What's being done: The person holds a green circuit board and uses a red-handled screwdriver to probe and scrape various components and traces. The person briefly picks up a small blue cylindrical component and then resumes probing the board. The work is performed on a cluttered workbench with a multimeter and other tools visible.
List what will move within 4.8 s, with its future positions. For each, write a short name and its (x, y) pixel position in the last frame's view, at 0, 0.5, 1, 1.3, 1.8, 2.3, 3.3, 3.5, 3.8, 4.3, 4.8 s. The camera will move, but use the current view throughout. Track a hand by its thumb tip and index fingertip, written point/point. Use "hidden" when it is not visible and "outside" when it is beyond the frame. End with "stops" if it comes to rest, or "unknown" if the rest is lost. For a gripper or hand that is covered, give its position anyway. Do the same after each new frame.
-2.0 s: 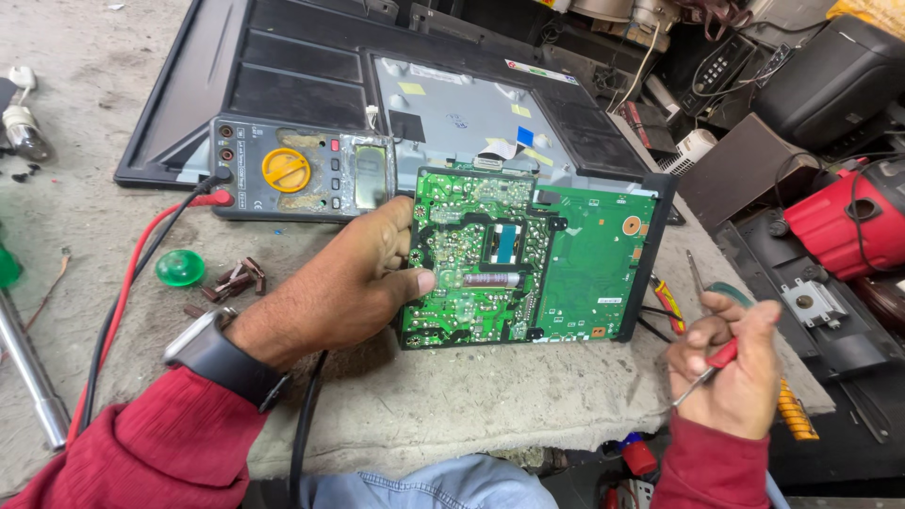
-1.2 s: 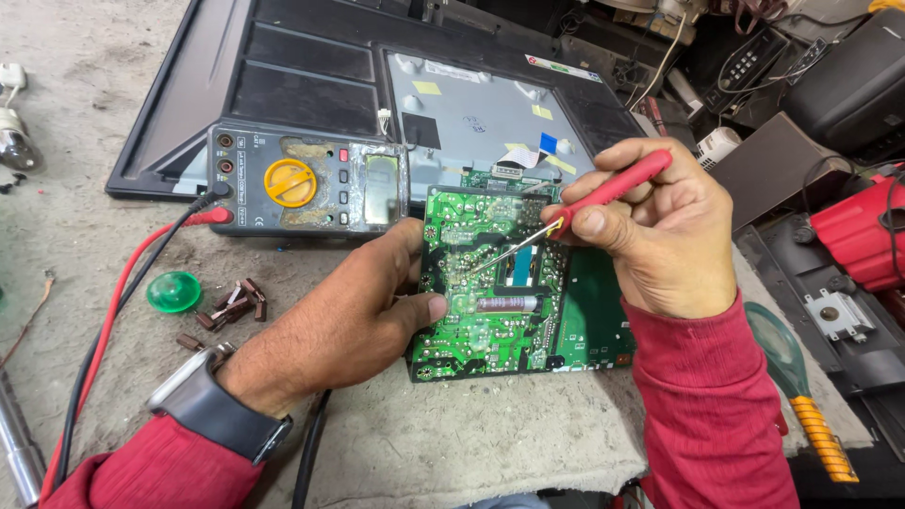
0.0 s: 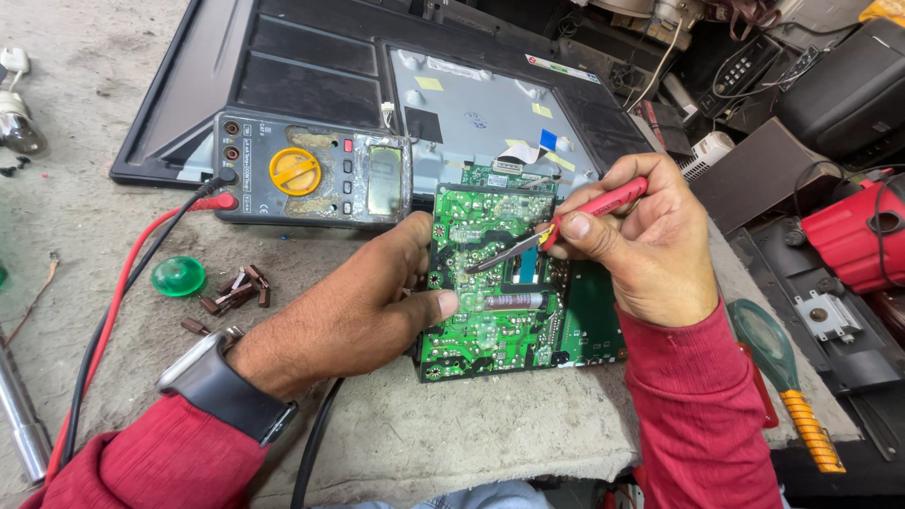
green circuit board: (550, 283) (560, 291) (564, 297) (567, 300) (562, 302) stops
red-handled scraping tool: (556, 225) (567, 273) (573, 297) (585, 277) (574, 281) (574, 283) (581, 301) (585, 298) (598, 284) (593, 284) (582, 288)
left hand: (457, 304)/(480, 243) (473, 288)/(468, 258) (480, 331)/(487, 270) (474, 336)/(475, 276) (471, 337)/(469, 277) (469, 334)/(469, 282) (491, 324)/(455, 258) (490, 332)/(456, 259) (479, 334)/(459, 260) stops
right hand: (573, 216)/(611, 178) (595, 270)/(613, 254) (605, 290)/(627, 264) (617, 273)/(642, 251) (605, 277)/(631, 258) (603, 279)/(629, 263) (613, 287)/(642, 269) (622, 285)/(645, 264) (634, 275)/(661, 258) (631, 277)/(662, 260) (616, 279)/(649, 261)

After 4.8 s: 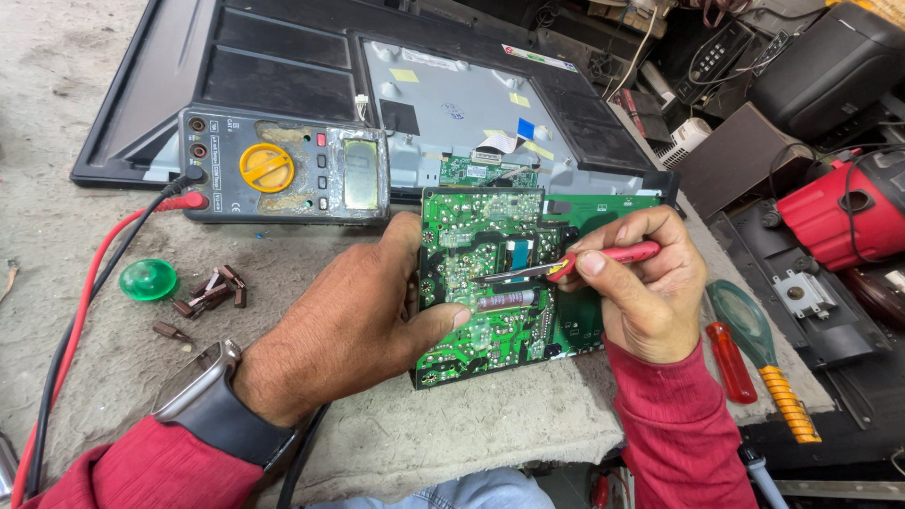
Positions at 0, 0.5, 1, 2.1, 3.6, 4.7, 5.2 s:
green circuit board: (537, 281) (537, 282) (537, 282) (557, 288) (568, 308) (548, 294) (549, 297)
red-handled scraping tool: (560, 266) (560, 266) (559, 265) (644, 341) (757, 427) (568, 386) (552, 399)
left hand: (457, 318)/(433, 245) (457, 315)/(434, 241) (463, 292)/(438, 248) (461, 435)/(457, 228) (460, 383)/(467, 209) (435, 366)/(444, 219) (439, 367)/(451, 214)
right hand: (592, 255)/(624, 235) (591, 257)/(624, 236) (588, 255)/(620, 231) (684, 337)/(705, 324) (750, 414)/(804, 406) (542, 375)/(572, 366) (526, 393)/(555, 384)

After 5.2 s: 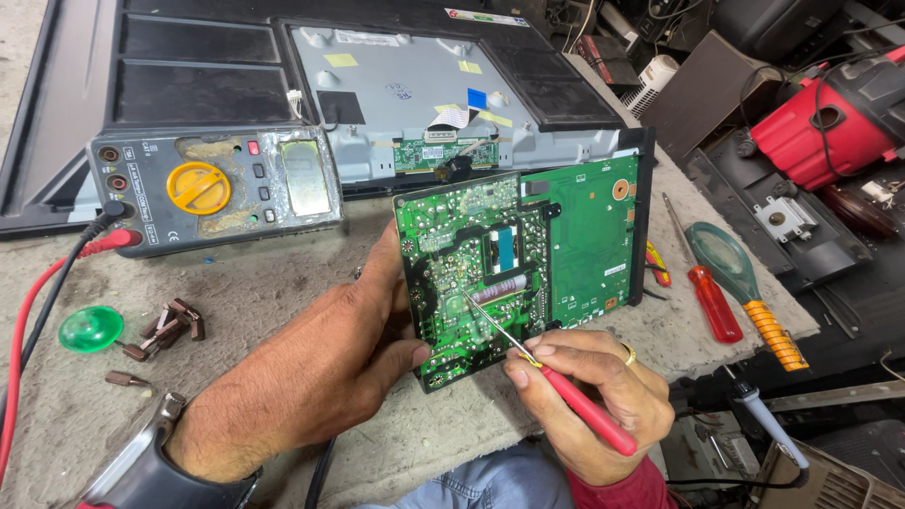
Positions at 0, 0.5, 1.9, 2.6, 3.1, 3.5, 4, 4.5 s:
red-handled scraping tool: (540, 366) (540, 358) (533, 366) (533, 357) (641, 240) (561, 195) stops
left hand: (421, 352)/(409, 193) (421, 355)/(421, 197) (414, 358)/(418, 200) (415, 357)/(423, 210) (419, 349)/(435, 219) (410, 337)/(434, 206) (412, 334)/(437, 211) (413, 332)/(430, 205)
right hand: (514, 363)/(541, 351) (512, 359)/(542, 339) (506, 367)/(541, 347) (504, 367)/(545, 345) (688, 244)/(686, 218) (579, 182)/(612, 135) (563, 178)/(607, 124) (569, 177)/(608, 129)

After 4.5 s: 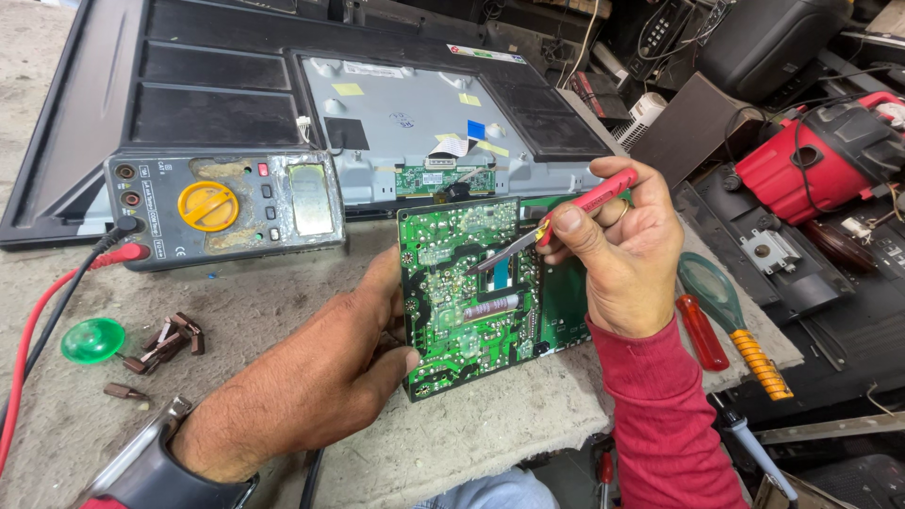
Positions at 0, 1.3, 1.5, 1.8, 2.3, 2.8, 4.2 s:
red-handled scraping tool: (552, 225) (554, 244) (571, 246) (572, 293) (557, 297) (540, 308) (539, 306)
left hand: (414, 355)/(433, 233) (413, 358)/(435, 241) (413, 359)/(436, 238) (413, 360)/(438, 242) (414, 359)/(438, 245) (415, 360)/(444, 256) (407, 358)/(427, 249)
right hand: (563, 210)/(599, 166) (576, 227)/(602, 182) (598, 228)/(630, 193) (598, 292)/(633, 280) (581, 291)/(612, 287) (562, 308)/(567, 309) (570, 308)/(559, 310)

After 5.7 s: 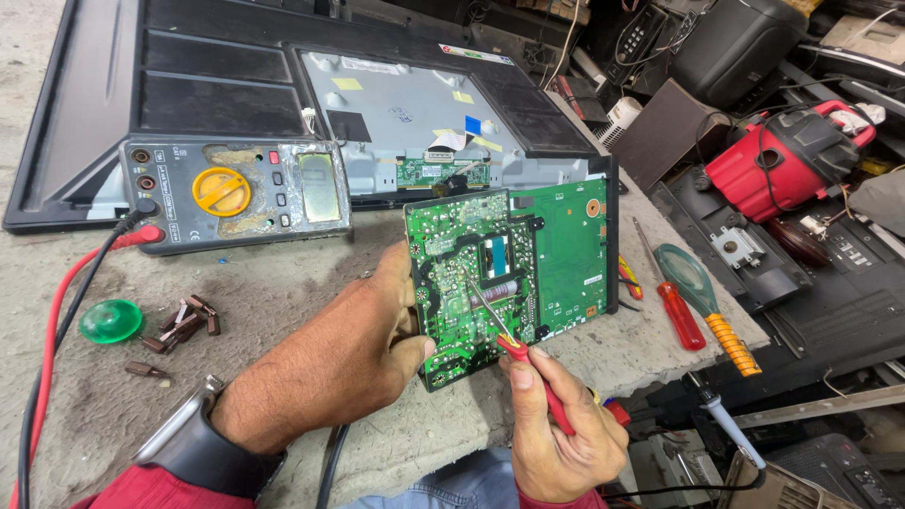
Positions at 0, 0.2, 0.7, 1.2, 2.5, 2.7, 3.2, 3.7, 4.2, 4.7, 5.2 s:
red-handled scraping tool: (515, 348) (514, 355) (513, 355) (507, 351) (522, 348) (520, 350) (535, 361) (641, 391) (594, 401) (527, 346) (525, 353)
right hand: (523, 362)/(540, 345) (519, 369)/(538, 351) (517, 368)/(535, 355) (513, 365)/(527, 352) (532, 365)/(541, 345) (529, 368)/(538, 349) (546, 378)/(554, 362) (638, 417)/(656, 396) (616, 422)/(624, 403) (544, 362)/(551, 345) (531, 366)/(550, 352)

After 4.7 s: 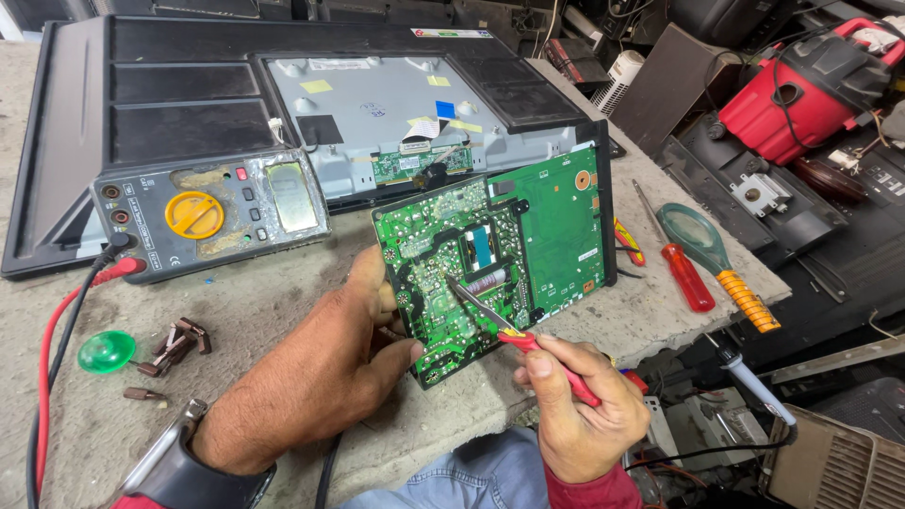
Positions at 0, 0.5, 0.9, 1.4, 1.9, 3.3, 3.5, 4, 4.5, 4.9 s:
red-handled scraping tool: (519, 338) (516, 345) (514, 340) (508, 341) (507, 341) (505, 339) (498, 347) (483, 351) (483, 349) (509, 362)
right hand: (537, 352)/(543, 334) (523, 358)/(540, 343) (523, 353)/(541, 340) (513, 352)/(534, 341) (510, 354)/(532, 341) (514, 353)/(531, 339) (506, 358)/(524, 345) (483, 374)/(507, 354) (480, 374)/(506, 352) (516, 382)/(538, 361)

